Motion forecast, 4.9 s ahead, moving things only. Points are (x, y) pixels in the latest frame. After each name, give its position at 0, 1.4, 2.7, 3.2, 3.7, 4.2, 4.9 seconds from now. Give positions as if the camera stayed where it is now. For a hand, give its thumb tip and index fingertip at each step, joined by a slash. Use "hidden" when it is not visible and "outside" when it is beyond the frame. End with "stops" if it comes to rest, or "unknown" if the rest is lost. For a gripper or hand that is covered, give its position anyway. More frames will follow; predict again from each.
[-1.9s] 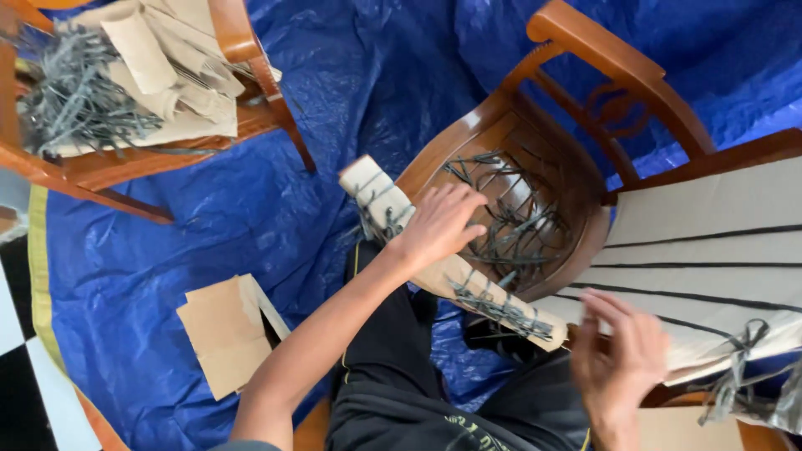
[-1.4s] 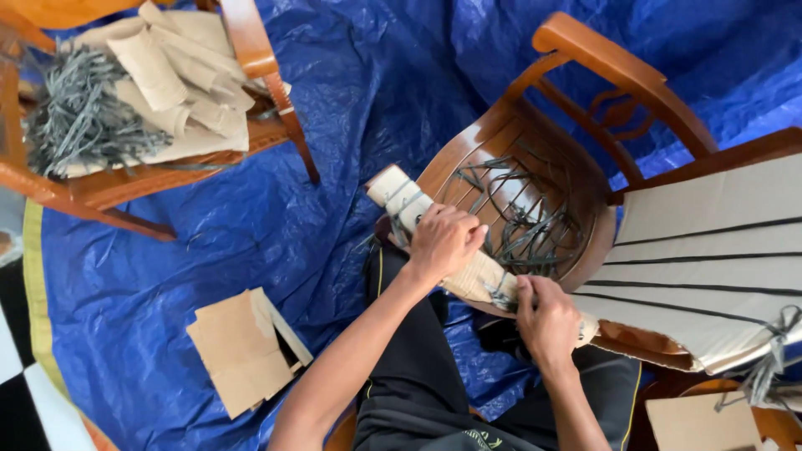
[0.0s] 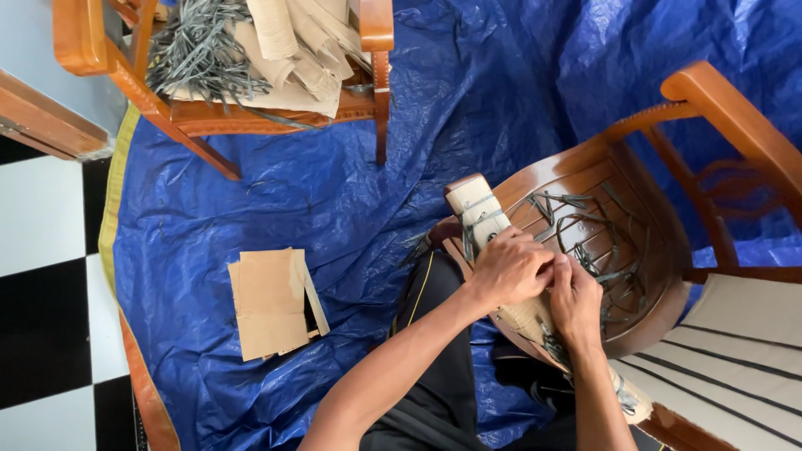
left hand: (553, 270)/(545, 266) (552, 262)/(541, 268) (552, 249)/(537, 262) (551, 255)/(532, 272) (554, 257)/(534, 272) (554, 259)/(534, 274) (555, 262)/(535, 279)
right hand: (563, 257)/(554, 268) (580, 222)/(582, 225) (592, 255)/(632, 258) (590, 256)/(625, 260) (591, 259)/(626, 263) stops

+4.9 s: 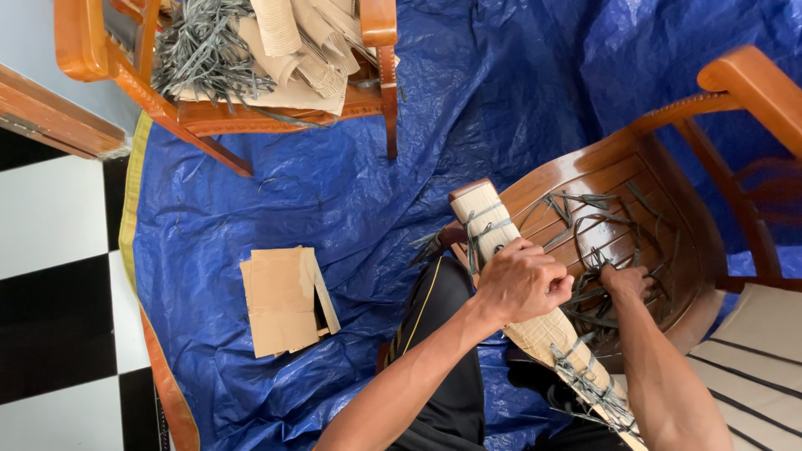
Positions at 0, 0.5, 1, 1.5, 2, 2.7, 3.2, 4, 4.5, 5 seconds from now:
gray plastic raffia string: hidden hidden hidden hidden hidden hidden hidden (743, 286) (584, 309) (600, 293)
left hand: (567, 277)/(544, 293) (567, 279)/(546, 295) (567, 289)/(552, 296) (567, 291)/(545, 299) (573, 293)/(550, 302) (571, 298)/(550, 306) (570, 295)/(549, 305) (565, 303)/(553, 299) outside unknown
right hand: (607, 268)/(644, 271) (604, 270)/(641, 272) (592, 267)/(622, 264) (601, 258)/(616, 250) (620, 269)/(624, 267) (599, 278)/(611, 274) (618, 271)/(625, 272) (706, 310)/(678, 298) (595, 319)/(587, 318) (597, 325)/(590, 325)

